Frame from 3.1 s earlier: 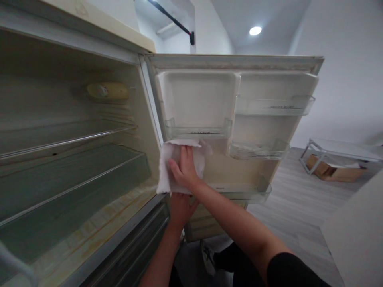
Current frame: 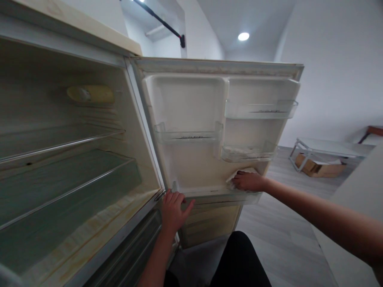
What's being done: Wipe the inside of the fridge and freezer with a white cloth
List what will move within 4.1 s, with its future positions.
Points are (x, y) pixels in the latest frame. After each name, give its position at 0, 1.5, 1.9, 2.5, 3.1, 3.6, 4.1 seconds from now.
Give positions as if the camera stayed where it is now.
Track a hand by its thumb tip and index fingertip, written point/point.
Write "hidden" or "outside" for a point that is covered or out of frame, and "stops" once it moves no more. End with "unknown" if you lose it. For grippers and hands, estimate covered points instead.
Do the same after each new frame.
white cloth: (241, 178) (183, 161) (193, 161) (186, 187) (198, 191) (243, 190) (241, 200)
right hand: (240, 187)/(240, 188) (186, 172)/(181, 164) (190, 166)/(192, 149) (182, 193)/(182, 194) (203, 198)/(202, 204) (240, 196)/(240, 198) (236, 198)/(235, 202)

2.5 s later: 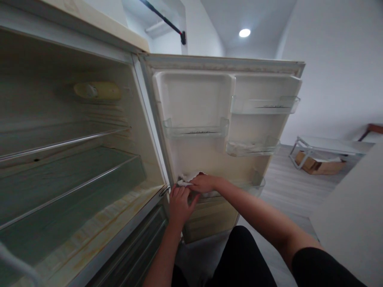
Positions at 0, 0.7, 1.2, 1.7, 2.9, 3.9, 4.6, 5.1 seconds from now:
white cloth: (190, 182) (202, 186) (246, 185) (244, 195) (189, 188) (186, 185) (187, 183) (189, 182)
left hand: (198, 194)/(192, 197) (197, 195)/(192, 198) (196, 197)/(189, 199) (194, 198)/(187, 200) (195, 197)/(187, 188) (191, 202)/(183, 191) (188, 204)/(183, 192) (194, 204)/(188, 189)
right hand: (187, 187)/(186, 189) (207, 193)/(206, 198) (243, 191)/(242, 193) (239, 193)/(238, 197) (189, 193)/(191, 196) (182, 191)/(183, 194) (184, 189)/(187, 185) (188, 185)/(193, 182)

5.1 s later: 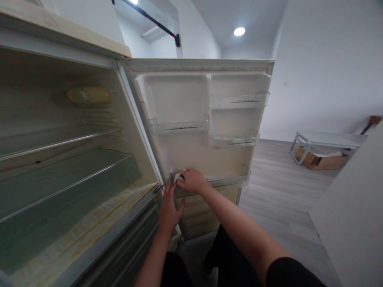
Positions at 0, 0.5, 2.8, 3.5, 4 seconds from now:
white cloth: (179, 178) (181, 177) (176, 197) (199, 189) (192, 195)
left hand: (183, 198)/(176, 184) (187, 199)/(178, 182) (164, 203)/(165, 198) (188, 190)/(182, 179) (185, 192)/(178, 178)
right hand: (177, 180)/(183, 178) (179, 179)/(185, 178) (168, 194)/(167, 181) (204, 189)/(202, 183) (190, 193)/(189, 187)

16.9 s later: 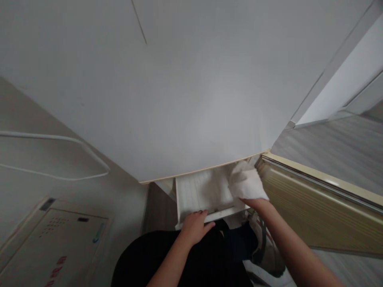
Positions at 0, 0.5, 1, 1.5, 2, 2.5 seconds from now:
white cloth: (247, 183) (186, 193) (189, 192) (212, 181) (194, 187) (193, 190)
right hand: (239, 189)/(241, 181) (184, 189)/(182, 185) (184, 190)/(183, 176) (213, 178)/(218, 166) (195, 201)/(201, 174) (201, 200)/(197, 176)

